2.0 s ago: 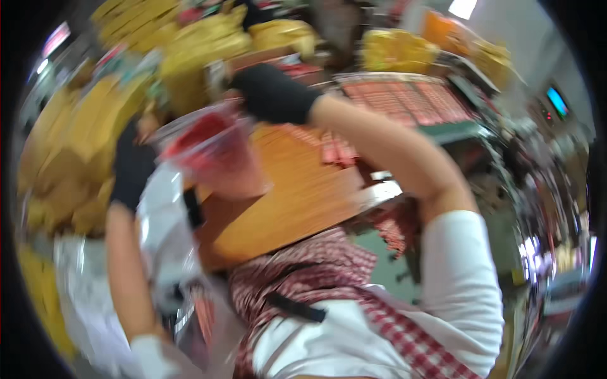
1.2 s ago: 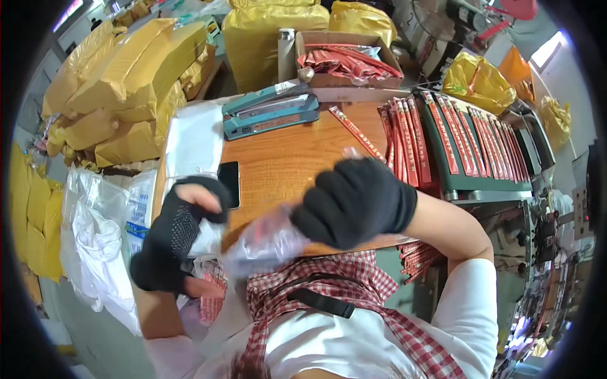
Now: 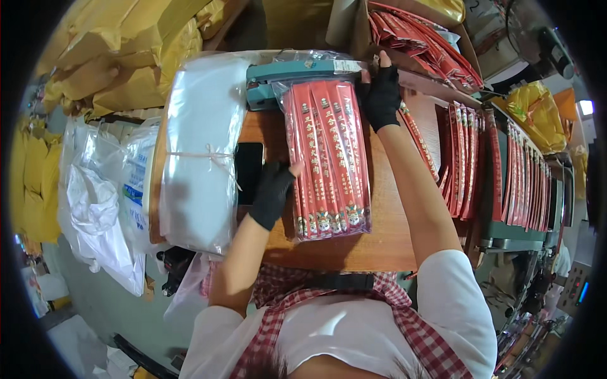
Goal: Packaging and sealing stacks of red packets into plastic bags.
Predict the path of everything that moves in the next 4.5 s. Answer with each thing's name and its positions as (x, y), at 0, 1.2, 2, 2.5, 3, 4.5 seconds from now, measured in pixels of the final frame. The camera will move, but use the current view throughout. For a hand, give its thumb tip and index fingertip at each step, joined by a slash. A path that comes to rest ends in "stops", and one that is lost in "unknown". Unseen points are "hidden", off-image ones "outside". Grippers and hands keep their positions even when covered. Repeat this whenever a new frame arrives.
clear bag filled with red packets: (327, 159) (213, 310) (215, 299) hidden hidden hidden
large clear plastic sack: (193, 284) (224, 287) (205, 294) stops
white printed paper sheet: hidden hidden hidden (447, 38) (434, 18) (435, 118)
left hand: (298, 164)/(295, 153) (196, 313)/(189, 310) (312, 301)/(315, 282) (325, 214)/(316, 186) (322, 216)/(316, 188) (431, 74)/(428, 63)
right hand: (367, 69)/(382, 51) (235, 296)/(213, 290) (382, 184)/(379, 183) (458, 46)/(461, 46) (442, 27)/(441, 23) (477, 67)/(478, 42)

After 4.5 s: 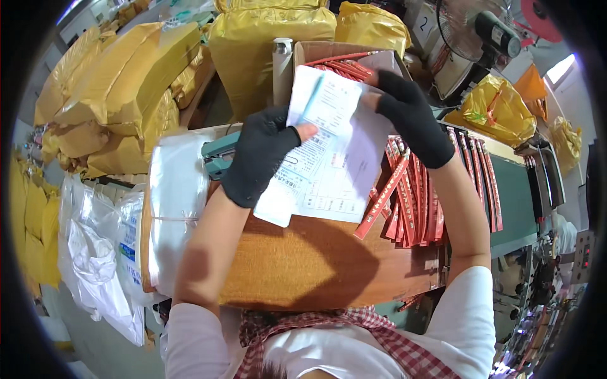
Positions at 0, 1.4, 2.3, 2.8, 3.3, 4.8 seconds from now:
large clear plastic sack: (192, 335) (192, 335) (216, 344) (214, 347) (214, 358) hidden
white printed paper sheet: (341, 166) hidden hidden hidden hidden (381, 67)
pale blue paper slips: (322, 102) hidden hidden hidden hidden (335, 74)
small white paper label: (277, 201) (186, 314) (162, 333) (224, 310) hidden hidden
bundle of long red packets: (410, 197) (410, 197) (410, 197) (410, 197) (410, 197) (386, 201)
left hand: (319, 131)/(322, 120) (166, 300)/(169, 298) (169, 338)/(163, 333) (220, 314)/(220, 312) (190, 280)/(192, 276) (396, 188)/(368, 164)
right hand: (377, 102)/(377, 75) (235, 300)/(220, 298) (237, 340)/(237, 338) (241, 350)/(242, 349) (173, 334)/(171, 330) (380, 216)/(398, 202)

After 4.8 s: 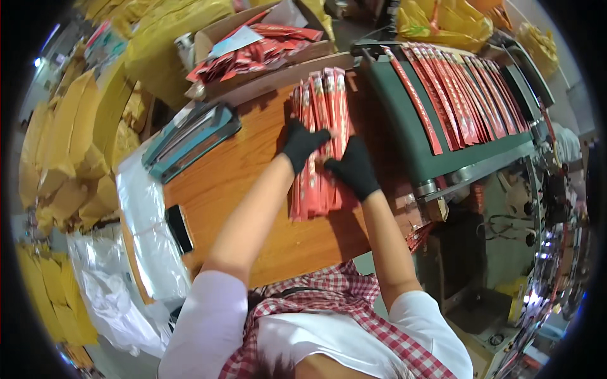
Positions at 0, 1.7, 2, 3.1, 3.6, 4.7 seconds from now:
bundle of long red packets: (320, 144) (144, 245) (110, 275) (195, 298) (191, 290) (207, 290)
left hand: (331, 127)/(297, 113) (147, 198)/(184, 181) (133, 251)/(163, 204) (173, 277)/(166, 275) (167, 273)/(165, 272) (140, 241)/(141, 242)
right hand: (321, 161)/(342, 141) (200, 221)/(188, 145) (163, 315)/(119, 210) (181, 230)/(189, 233) (176, 228)/(184, 232) (193, 220)/(188, 216)

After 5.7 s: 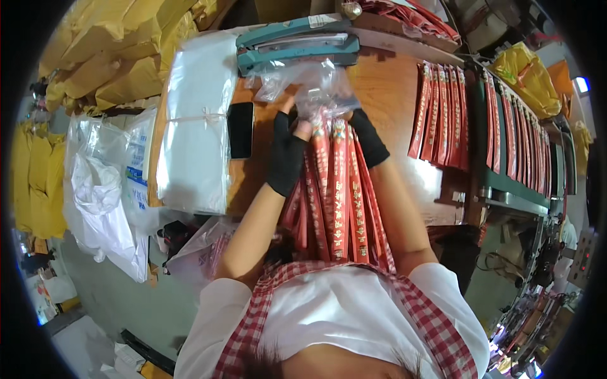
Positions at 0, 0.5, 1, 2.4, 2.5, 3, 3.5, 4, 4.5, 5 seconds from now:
bundle of long red packets: (337, 194) (331, 181) (314, 181) (340, 167) (339, 178) (316, 172) (333, 156) (343, 181) (357, 173) (361, 198)
clear plastic bag: (308, 87) (319, 92) (300, 100) (345, 116) (359, 123) (328, 45) (330, 57) (331, 69) (334, 61) (356, 84)
left hand: (307, 128)/(289, 100) (333, 141)/(331, 138) (278, 140)/(281, 139) (323, 204)/(323, 155) (318, 209)/(317, 158) (285, 129)/(308, 119) (308, 84)/(328, 73) (331, 114)/(348, 114) (309, 70)/(300, 66) (375, 133)/(378, 116)
right hand: (344, 112)/(332, 94) (339, 115)/(343, 102) (324, 151)/(329, 128) (365, 238)/(356, 115) (355, 230)/(354, 113) (307, 139)/(322, 78) (312, 61)/(286, 39) (347, 106)/(315, 105) (375, 108)/(344, 106) (375, 116)/(354, 94)

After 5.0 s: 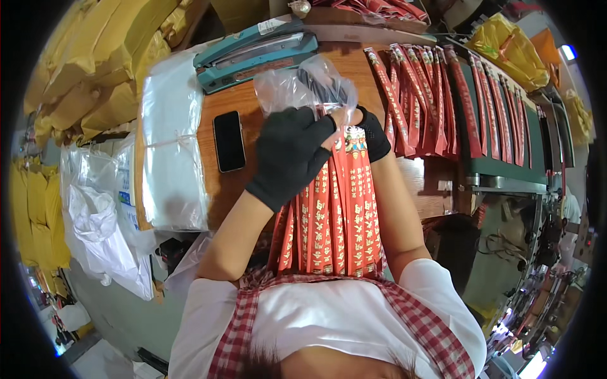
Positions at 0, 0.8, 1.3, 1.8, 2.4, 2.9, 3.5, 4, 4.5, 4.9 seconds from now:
teal heat sealer: (256, 57) (256, 57) (256, 57) (256, 57) (256, 57) (256, 57) (242, 56) (258, 51) (252, 54) (254, 57)
bundle of long red packets: (332, 204) (323, 192) (282, 167) (291, 200) (268, 185) (266, 162) (266, 151) (274, 121) (268, 123) (252, 127)
clear plastic bag: (305, 90) (302, 109) (282, 115) (287, 192) (267, 146) (305, 137) (258, 125) (274, 117) (269, 121) (252, 122)
left hand: (334, 138)/(335, 118) (287, 180)/(277, 170) (264, 180)/(253, 167) (236, 261)/(227, 258) (126, 136)/(149, 123) (144, 249)/(159, 222) (254, 134)/(248, 105) (255, 83)/(266, 82) (250, 109)/(259, 107) (330, 121)/(307, 76)
right hand: (336, 118)/(316, 96) (334, 110)/(298, 87) (299, 165)/(298, 159) (328, 240)/(325, 226) (382, 55)/(365, 25) (246, 340)/(208, 370) outside (303, 28)/(307, 15) (300, 34)/(314, 13) (441, 186)/(445, 183)

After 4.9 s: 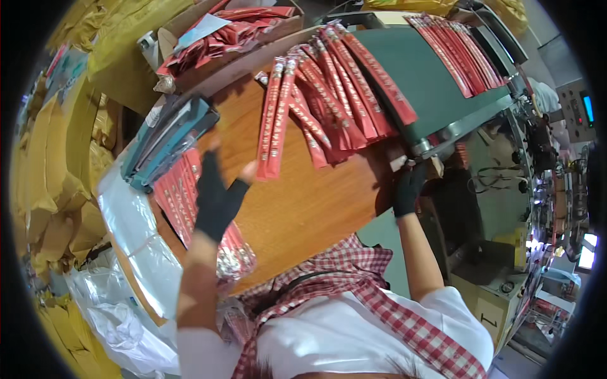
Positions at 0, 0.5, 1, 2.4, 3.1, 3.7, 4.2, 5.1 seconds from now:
bundle of long red packets: (327, 99) (330, 102) (291, 192) (248, 263) (211, 274) (212, 344) (202, 320) (199, 298)
clear plastic bag: hidden hidden hidden hidden hidden (135, 306) (162, 264) (149, 271)
left hand: (252, 171)/(215, 139) (339, 68)/(281, 66) (257, 162)/(272, 151) (182, 208)/(239, 178) (171, 282)/(155, 240) (182, 274)/(192, 242) (181, 280)/(181, 279) (156, 285)/(156, 275)
right hand: (405, 163)/(409, 157) (379, 111)/(379, 102) (297, 197)/(294, 173) (303, 292)/(263, 134) (230, 334)/(139, 221) (186, 273)/(184, 272) (178, 240)/(182, 246) (174, 233)/(184, 237)

